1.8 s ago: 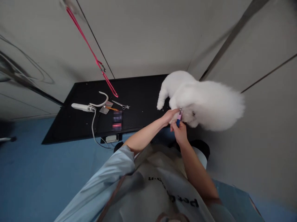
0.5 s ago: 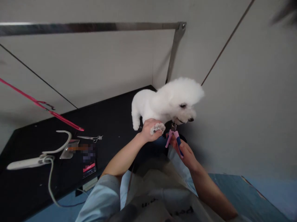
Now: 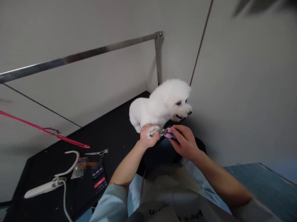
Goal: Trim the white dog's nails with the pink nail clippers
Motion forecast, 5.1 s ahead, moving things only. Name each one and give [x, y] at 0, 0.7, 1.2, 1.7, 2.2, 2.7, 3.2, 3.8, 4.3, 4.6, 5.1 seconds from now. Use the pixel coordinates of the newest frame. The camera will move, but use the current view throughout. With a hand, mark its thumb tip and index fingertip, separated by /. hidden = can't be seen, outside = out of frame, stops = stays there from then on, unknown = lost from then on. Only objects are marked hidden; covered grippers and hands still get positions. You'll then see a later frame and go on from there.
pink and blue nail clippers: [169, 132] [171, 128] [169, 127] [171, 129] [173, 134] [175, 135] [173, 138] [177, 135] [157, 130] [153, 134] [159, 141]
fluffy white dog: [158, 107] [161, 104] [160, 107] [160, 108] [160, 110] [161, 112] [160, 112] [161, 112] [162, 113] [162, 113] [160, 110]
left hand: [159, 132]/[158, 134] [161, 128]/[158, 132] [162, 127]/[158, 131] [164, 130]/[161, 133] [165, 133]/[165, 135] [167, 134]/[164, 136] [167, 135]/[169, 134] [166, 137]/[166, 136] [149, 146]/[152, 138] [151, 145]/[148, 136] [152, 142]/[154, 140]
right hand: [172, 139]/[171, 128] [174, 133]/[171, 122] [175, 131]/[170, 122] [178, 134]/[171, 124] [180, 138]/[174, 127] [181, 140]/[175, 129] [178, 143]/[173, 133] [173, 140]/[171, 131] [148, 133]/[146, 132] [146, 135]/[147, 134] [154, 146]/[156, 142]

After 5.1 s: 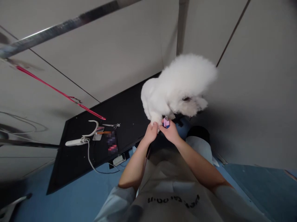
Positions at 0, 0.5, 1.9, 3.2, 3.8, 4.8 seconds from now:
left hand: [158, 122]/[161, 122] [158, 119]/[162, 124] [156, 116]/[158, 125] [156, 117]/[157, 126] stops
right hand: [159, 126]/[162, 124] [161, 123]/[164, 119] [164, 121]/[163, 115] [164, 122]/[161, 116] [163, 125]/[161, 120] [163, 123]/[162, 117]

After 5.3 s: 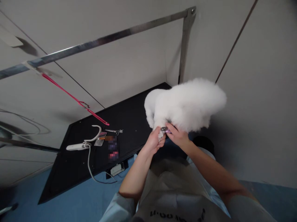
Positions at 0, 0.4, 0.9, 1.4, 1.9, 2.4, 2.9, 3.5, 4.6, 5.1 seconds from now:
pink and blue nail clippers: [168, 130] [167, 130] [167, 129] [167, 131] [168, 131] [168, 131] [169, 130] [168, 129] hidden [185, 137]
fluffy white dog: [179, 106] [179, 106] [179, 105] [178, 105] [178, 104] [179, 103] [179, 104] [179, 103] hidden [162, 114]
left hand: [160, 125]/[162, 135] [160, 125]/[162, 134] [161, 124]/[162, 134] [160, 125]/[161, 134] [163, 126]/[161, 134] [162, 125]/[161, 134] [163, 127]/[162, 135] [164, 127]/[162, 134] [156, 135]/[155, 133] unknown

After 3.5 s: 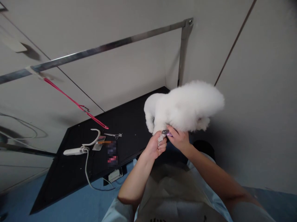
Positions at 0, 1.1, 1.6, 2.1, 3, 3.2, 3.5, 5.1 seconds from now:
pink and blue nail clippers: [168, 133] hidden [185, 141] [191, 162] [181, 131] [181, 130] [182, 129] [190, 135]
fluffy white dog: [178, 107] hidden [161, 118] [147, 114] [138, 117] [138, 116] [138, 115] [157, 98]
left hand: [164, 131]/[162, 139] [156, 139]/[155, 138] unknown

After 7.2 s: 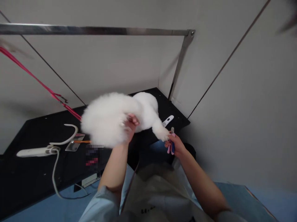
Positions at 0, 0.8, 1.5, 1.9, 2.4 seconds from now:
pink and blue nail clippers: [171, 144] [163, 141] [166, 140] [169, 137] [172, 124]
fluffy white dog: [126, 115] [111, 117] [116, 116] stops
left hand: [125, 119]/[136, 118] [151, 130]/[153, 128] [156, 130]/[159, 124] [158, 128]/[161, 123] [161, 125]/[163, 120]
right hand: [166, 136]/[168, 134] [159, 130]/[162, 133] [164, 130]/[165, 134] [166, 128]/[167, 130] [167, 125]/[169, 121]

